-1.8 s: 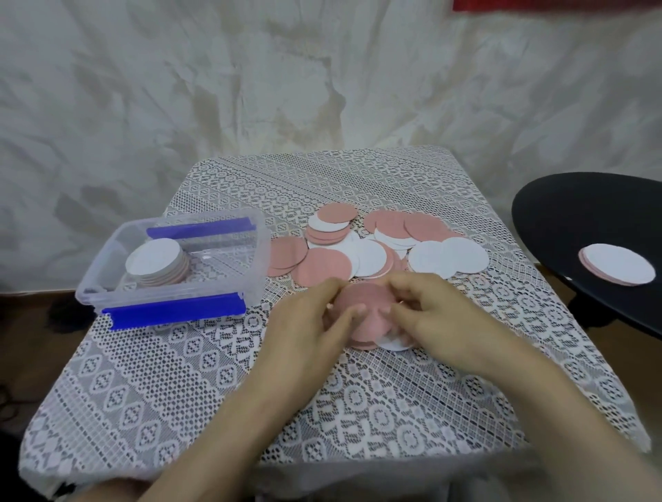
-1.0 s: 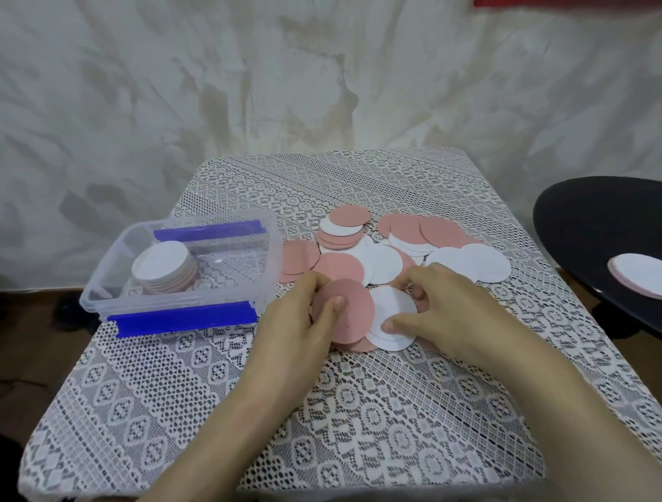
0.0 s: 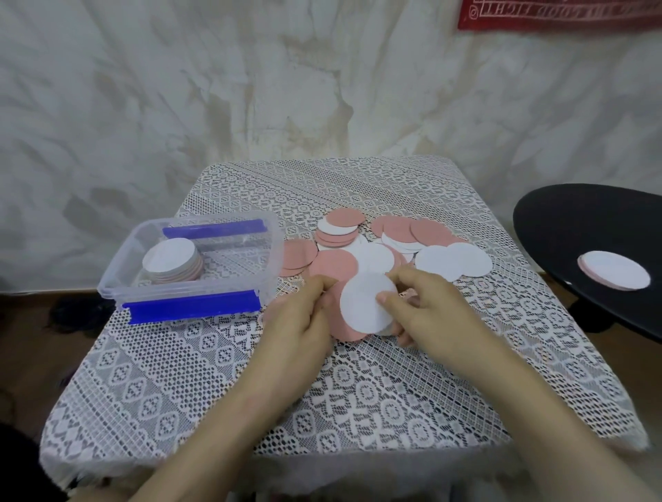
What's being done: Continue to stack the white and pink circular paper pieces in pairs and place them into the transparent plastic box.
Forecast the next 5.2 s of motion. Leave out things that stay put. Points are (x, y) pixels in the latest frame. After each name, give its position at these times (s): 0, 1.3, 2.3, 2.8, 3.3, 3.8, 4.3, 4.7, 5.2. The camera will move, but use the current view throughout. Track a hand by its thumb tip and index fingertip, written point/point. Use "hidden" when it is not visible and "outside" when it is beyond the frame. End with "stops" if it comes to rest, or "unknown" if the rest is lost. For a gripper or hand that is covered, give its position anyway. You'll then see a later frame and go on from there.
white paper circle: (368, 302) (348, 319) (339, 326) (301, 316) (194, 266) (163, 255) stops
left hand: (329, 294)/(349, 296) (323, 300)/(348, 306) (325, 333)/(335, 330) (301, 316)/(299, 310) (169, 263)/(170, 251) (122, 258)/(113, 232) (124, 261)/(116, 230) (134, 260)/(127, 233) (274, 242)/(255, 216)
right hand: (382, 292)/(374, 294) (359, 308)/(355, 300) (346, 339)/(359, 342) (325, 313)/(327, 326) (219, 255)/(213, 255) (186, 247)/(177, 243) (177, 267)/(173, 249) (167, 248)/(183, 233) (280, 231)/(293, 213)

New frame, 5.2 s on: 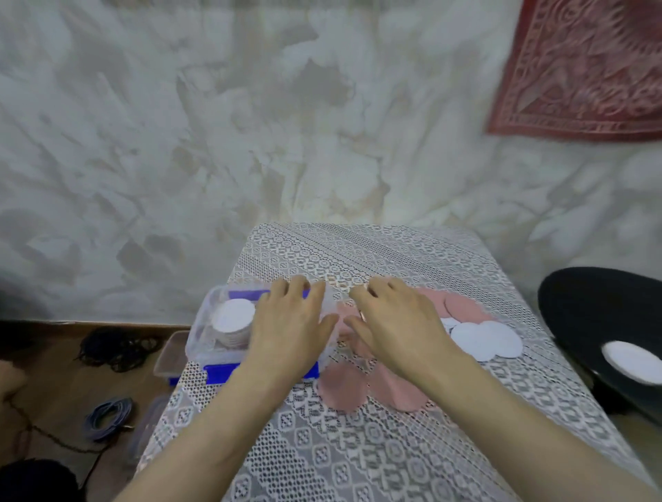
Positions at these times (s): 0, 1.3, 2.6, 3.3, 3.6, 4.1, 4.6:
pink paper circle: (383, 286) (383, 286) (383, 286) (409, 321) (425, 338) (426, 350) (431, 356)
pink paper circle: hidden (391, 340) (394, 380) (391, 377) (394, 368) stops
white paper circle: (374, 298) (374, 298) (374, 298) (403, 336) (416, 343) (426, 344) (426, 344)
left hand: (333, 318)/(315, 291) (395, 345)/(382, 329) (402, 379)/(396, 346) (416, 395)/(393, 347) (420, 386)/(392, 345) (408, 397)/(388, 364) (401, 380)/(391, 356)
right hand: (344, 314)/(353, 295) (433, 347)/(431, 319) (428, 358)/(417, 342) (409, 342)/(399, 319) (427, 356)/(413, 340) (431, 368)/(436, 334) (437, 352)/(447, 351)

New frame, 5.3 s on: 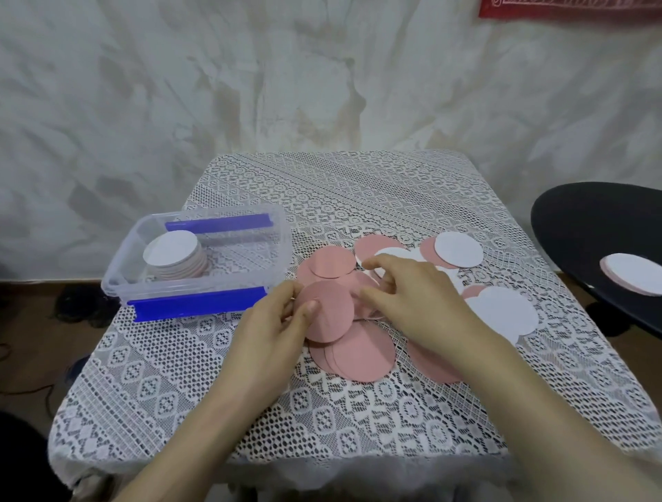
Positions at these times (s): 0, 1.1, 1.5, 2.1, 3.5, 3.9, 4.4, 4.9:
pink paper circle: (325, 311) (338, 322) hidden hidden hidden hidden hidden hidden
pink paper circle: (359, 292) (356, 311) (320, 316) (327, 309) hidden hidden hidden hidden
pink paper circle: (364, 352) (364, 352) (369, 357) (388, 305) (309, 348) (278, 328) (196, 268) (166, 246)
left hand: (316, 300)/(312, 315) (331, 294)/(353, 299) (312, 301)/(323, 304) (321, 292)/(334, 290) (300, 347)/(310, 344) (277, 329)/(275, 334) (190, 272)/(195, 263) (129, 249)/(120, 226)
right hand: (356, 287)/(359, 263) (372, 312)/(372, 301) (357, 363)/(371, 328) (384, 294)/(408, 291) (318, 356)/(324, 355) (302, 325)/(309, 336) (227, 261)/(218, 260) (186, 233)/(182, 230)

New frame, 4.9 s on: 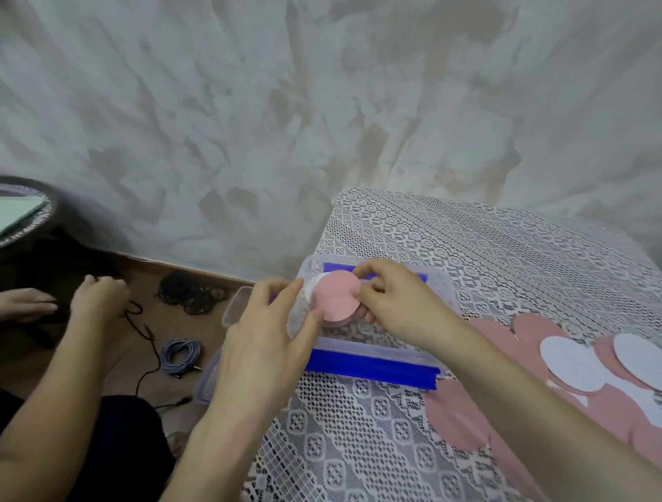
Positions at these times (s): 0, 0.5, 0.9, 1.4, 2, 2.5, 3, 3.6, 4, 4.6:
white paper circle: (574, 363) (574, 363) (574, 363) (574, 363) (574, 363) (574, 363) (585, 384) (568, 434) (513, 416) (527, 433)
pink paper circle: (568, 419) (568, 419) (568, 419) (568, 419) (568, 419) (568, 419) (568, 419) (566, 423) (565, 426) (559, 430)
left hand: (322, 303)/(304, 271) (317, 306)/(303, 267) (317, 309)/(306, 267) (358, 296)/(348, 268) (566, 383)/(539, 351) (574, 405)/(542, 367) (557, 430)/(538, 400) (579, 455)/(548, 403) (514, 402)/(498, 419) (524, 412)/(558, 402)
right hand: (355, 285)/(351, 280) (327, 317)/(335, 281) (330, 307)/(334, 275) (392, 311)/(402, 287) (618, 381)/(613, 346) (600, 399)/(594, 387) (598, 388)/(622, 377) (589, 421)/(593, 441) (569, 440)/(562, 386) (581, 415)/(584, 436)

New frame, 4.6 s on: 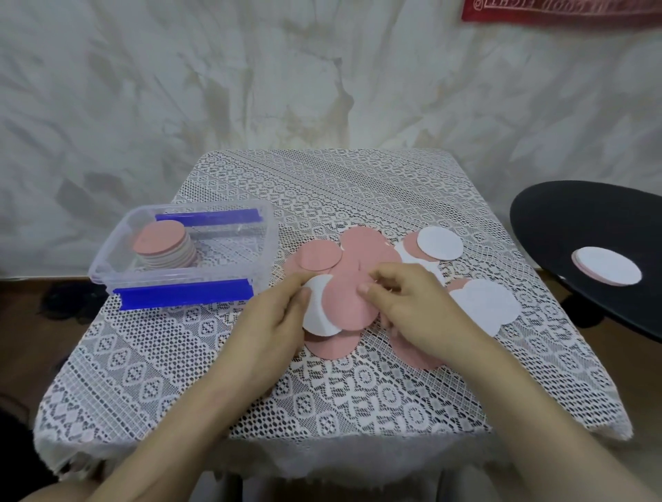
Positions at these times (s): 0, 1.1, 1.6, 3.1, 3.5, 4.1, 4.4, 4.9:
pink paper circle: (351, 301) (296, 303) hidden hidden hidden hidden hidden hidden
pink paper circle: (333, 344) (338, 329) (335, 312) (274, 292) (210, 269) (152, 239) (144, 237) (154, 235)
left hand: (307, 289)/(333, 275) (286, 291)/(303, 279) (321, 301)/(339, 281) (258, 279)/(265, 279) (180, 260)/(190, 255) (108, 237)/(106, 220) (104, 238)/(105, 216) (111, 253)/(108, 222)
right hand: (363, 285)/(365, 300) (343, 327)/(358, 309) (345, 308)/(349, 300) (294, 281)/(291, 280) (226, 249)/(221, 250) (169, 225)/(163, 222) (129, 260)/(159, 232) (162, 247)/(163, 226)

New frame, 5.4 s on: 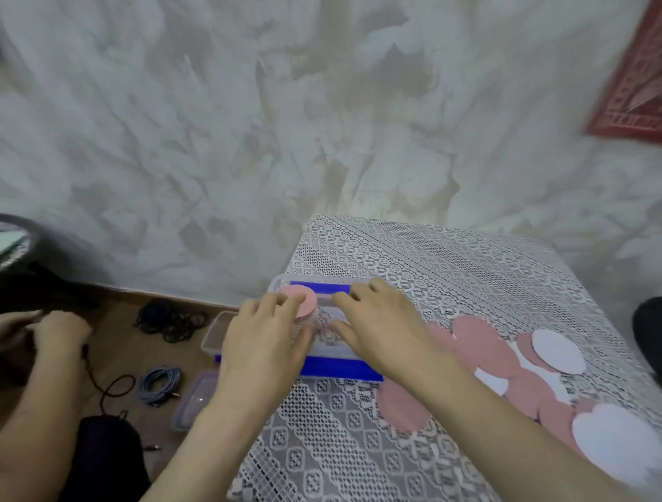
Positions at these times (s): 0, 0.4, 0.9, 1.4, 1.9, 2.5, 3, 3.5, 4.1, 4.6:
pink paper circle: (496, 357) (496, 357) (496, 357) (494, 357) (497, 386) (497, 384) (539, 385) (449, 410) (440, 411) (458, 407)
white paper circle: (473, 383) (473, 383) (473, 383) (473, 383) (462, 396) (486, 379) (491, 390) (491, 390) (502, 389) (507, 405)
left hand: (308, 326)/(297, 303) (428, 350)/(409, 315) (481, 394)/(461, 361) (462, 402)/(450, 371) (456, 430)/(432, 398) (477, 411)/(462, 377) (491, 412)/(476, 379) (447, 395)/(446, 405) (440, 393)/(440, 396) (452, 383)/(463, 395)
right hand: (328, 317)/(330, 295) (443, 341)/(444, 308) (498, 392)/(492, 362) (500, 370)/(504, 359) (501, 395)/(518, 410) (504, 382)/(506, 347) (563, 377)/(561, 389) (485, 391)/(485, 399) (507, 390)/(525, 390) (515, 395)/(516, 405)

